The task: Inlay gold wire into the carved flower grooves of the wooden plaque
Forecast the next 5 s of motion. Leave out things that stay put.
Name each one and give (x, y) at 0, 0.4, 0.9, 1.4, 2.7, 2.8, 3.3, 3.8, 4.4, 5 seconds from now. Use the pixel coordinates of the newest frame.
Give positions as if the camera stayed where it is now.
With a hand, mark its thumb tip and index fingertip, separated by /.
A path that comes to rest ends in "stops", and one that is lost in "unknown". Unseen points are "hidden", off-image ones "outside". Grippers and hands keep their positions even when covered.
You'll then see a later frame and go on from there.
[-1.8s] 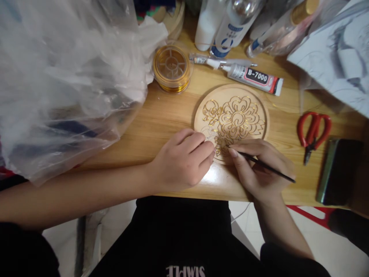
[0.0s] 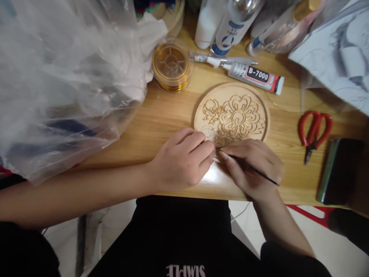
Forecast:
black tweezers: (249, 166) (257, 167) (274, 161) (274, 161) (300, 148) stops
left hand: (213, 158)/(207, 156) (212, 157)/(208, 155) (214, 159)/(215, 149) (212, 157)/(217, 147) (213, 157)/(221, 146) (213, 157)/(222, 145) (214, 158)/(220, 149) stops
right hand: (221, 156)/(224, 156) (228, 153)/(229, 152) (237, 148)/(243, 146) (238, 148)/(243, 147) (268, 135)/(266, 138) (269, 134)/(268, 137) (267, 135)/(267, 138) (264, 136)/(265, 137) (264, 136)/(265, 137) (264, 135)/(269, 138)

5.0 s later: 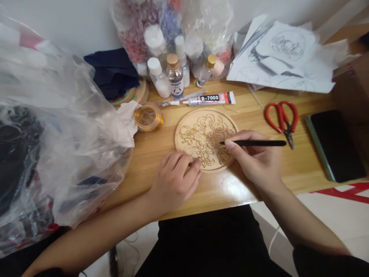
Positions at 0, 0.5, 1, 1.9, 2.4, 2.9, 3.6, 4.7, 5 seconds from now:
black tweezers: (253, 142) (253, 143) (265, 137) (269, 133) (264, 131) (264, 130) (276, 133) stops
left hand: (198, 171)/(202, 161) (198, 172)/(202, 160) (196, 171)/(202, 160) (195, 170)/(201, 160) (195, 171)/(201, 160) (195, 173)/(201, 160) (207, 178)/(197, 155) (213, 183)/(204, 162) (210, 182)/(203, 160)
right hand: (226, 142)/(229, 143) (226, 141)/(228, 143) (237, 132)/(240, 133) (245, 126)/(247, 128) (239, 125)/(242, 128) (241, 124)/(244, 127) (256, 128)/(254, 130) stops

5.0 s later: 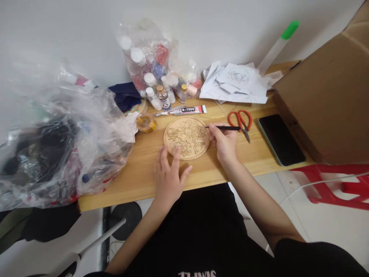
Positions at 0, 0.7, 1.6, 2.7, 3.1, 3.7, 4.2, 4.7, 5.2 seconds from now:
black tweezers: (223, 128) (221, 127) (210, 137) stops
left hand: (188, 166)/(180, 147) (189, 165)/(182, 151) (195, 171)/(198, 162) stops
right hand: (210, 124)/(212, 127) (208, 124)/(210, 128) (201, 145)/(197, 144) (200, 146)/(196, 143) (200, 145)/(196, 143) (200, 146)/(195, 142) (200, 146)/(197, 146) (199, 145)/(199, 146) (202, 146)/(200, 145)

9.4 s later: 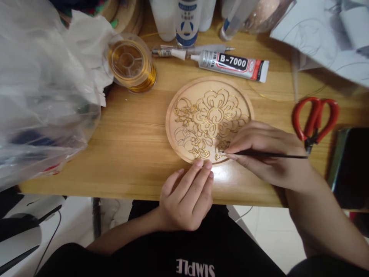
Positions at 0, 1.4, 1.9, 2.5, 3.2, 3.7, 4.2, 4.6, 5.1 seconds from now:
black tweezers: (264, 155) (265, 158) (265, 160) (267, 157) (264, 156) (271, 154) (294, 157) (269, 161) (264, 158)
left hand: (204, 186)/(214, 175) (205, 187)/(214, 176) (204, 188)/(214, 176) (205, 187)/(214, 176) (205, 188)/(214, 175) (204, 187)/(214, 176) (225, 214)/(249, 194) (227, 195)/(244, 181) (227, 196)/(244, 183)
right hand: (229, 157)/(230, 157) (230, 160)/(231, 161) (231, 159)/(230, 160) (234, 160)/(232, 159) (231, 160)/(231, 159) (235, 161)/(235, 161) (250, 156)/(251, 146) (238, 162)/(233, 154) (237, 162)/(230, 157)

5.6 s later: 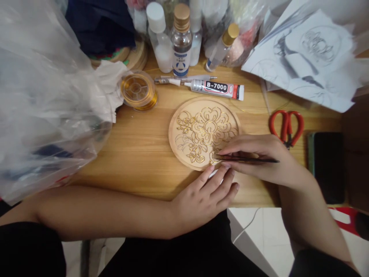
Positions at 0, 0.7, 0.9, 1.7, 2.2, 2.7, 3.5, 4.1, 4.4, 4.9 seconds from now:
right hand: (226, 165)/(219, 158) (226, 164)/(220, 161) (226, 164)/(219, 162) (225, 165)/(223, 164) (224, 164)/(223, 161) stops

